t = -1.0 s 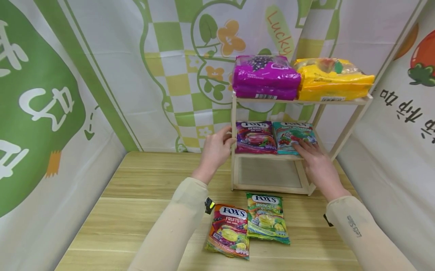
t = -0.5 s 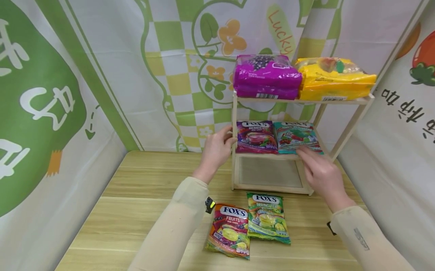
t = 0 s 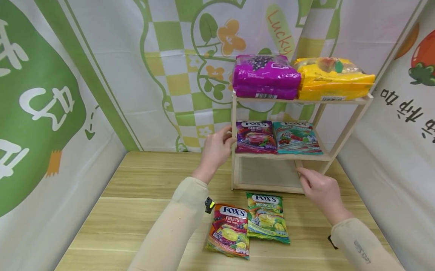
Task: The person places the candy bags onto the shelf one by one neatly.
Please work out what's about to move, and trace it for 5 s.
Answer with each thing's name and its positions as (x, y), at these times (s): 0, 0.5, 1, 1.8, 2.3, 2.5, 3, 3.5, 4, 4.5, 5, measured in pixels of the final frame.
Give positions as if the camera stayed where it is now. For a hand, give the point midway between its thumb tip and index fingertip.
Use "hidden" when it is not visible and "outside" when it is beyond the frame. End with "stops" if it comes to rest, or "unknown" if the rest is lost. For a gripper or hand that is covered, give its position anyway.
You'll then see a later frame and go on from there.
right hand: (291, 170) (281, 186) (278, 199) (273, 210) (270, 212) (270, 212) (270, 213) (270, 215) (272, 213) (272, 210) (272, 209)

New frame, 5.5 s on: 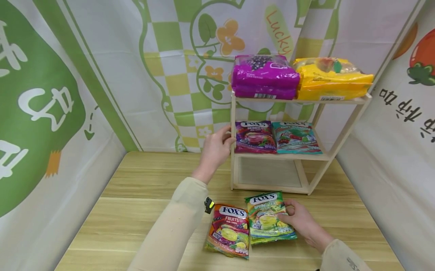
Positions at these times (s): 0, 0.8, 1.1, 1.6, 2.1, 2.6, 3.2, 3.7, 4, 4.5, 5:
green Fox's candy bag: (269, 218) (268, 215) (267, 213) (265, 210) (263, 206) (261, 203) (260, 201) (258, 198) (257, 196) (255, 193) (254, 191)
right hand: (271, 209) (270, 206) (270, 204) (268, 201) (266, 197) (264, 195) (263, 194) (263, 191) (263, 189) (261, 189) (255, 194)

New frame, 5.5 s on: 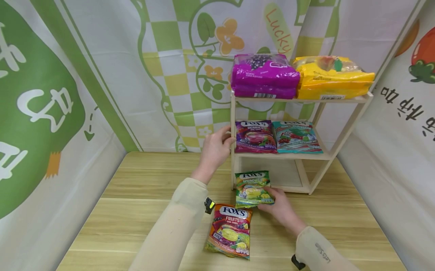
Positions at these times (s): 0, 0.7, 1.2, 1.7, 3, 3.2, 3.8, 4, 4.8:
green Fox's candy bag: (254, 189) (253, 186) (252, 184) (251, 181) (250, 176) stops
right hand: (255, 194) (256, 193) (256, 191) (255, 189) stops

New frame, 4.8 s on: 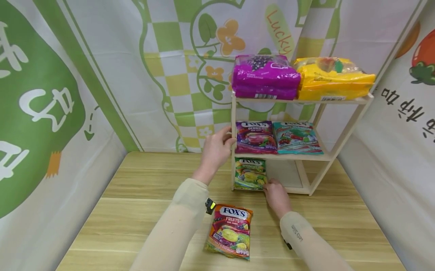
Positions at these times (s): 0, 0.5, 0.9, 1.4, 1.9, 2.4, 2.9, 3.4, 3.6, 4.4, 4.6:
right hand: (256, 187) (258, 187) (259, 187) (256, 196) (248, 211) (241, 218) (238, 221) (238, 220) (238, 219) (235, 219) (234, 218)

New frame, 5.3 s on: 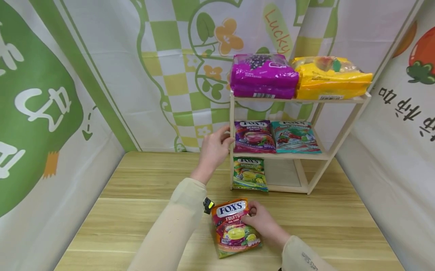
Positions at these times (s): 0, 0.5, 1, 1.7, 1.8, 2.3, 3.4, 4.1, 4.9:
red-orange Fox's Fruits candy bag: (235, 227) (241, 223) (248, 217) (256, 210) (257, 209) (264, 203) (278, 196) (285, 194) (288, 195)
right hand: (236, 212) (243, 209) (250, 202) (258, 195) (260, 194) (268, 190) (284, 184) (291, 184) (294, 185)

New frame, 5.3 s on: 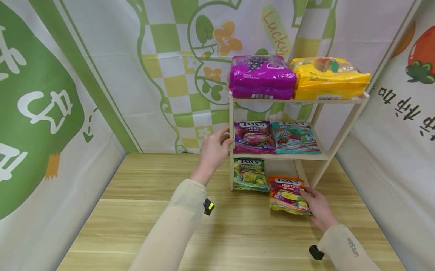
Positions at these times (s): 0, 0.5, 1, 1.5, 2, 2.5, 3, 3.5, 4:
red-orange Fox's Fruits candy bag: (289, 195) (289, 192) (286, 189) (286, 187) (286, 187) (285, 185) (284, 182) stops
right hand: (296, 186) (297, 186) (293, 186) (288, 190) (286, 195) (285, 193) (284, 190) stops

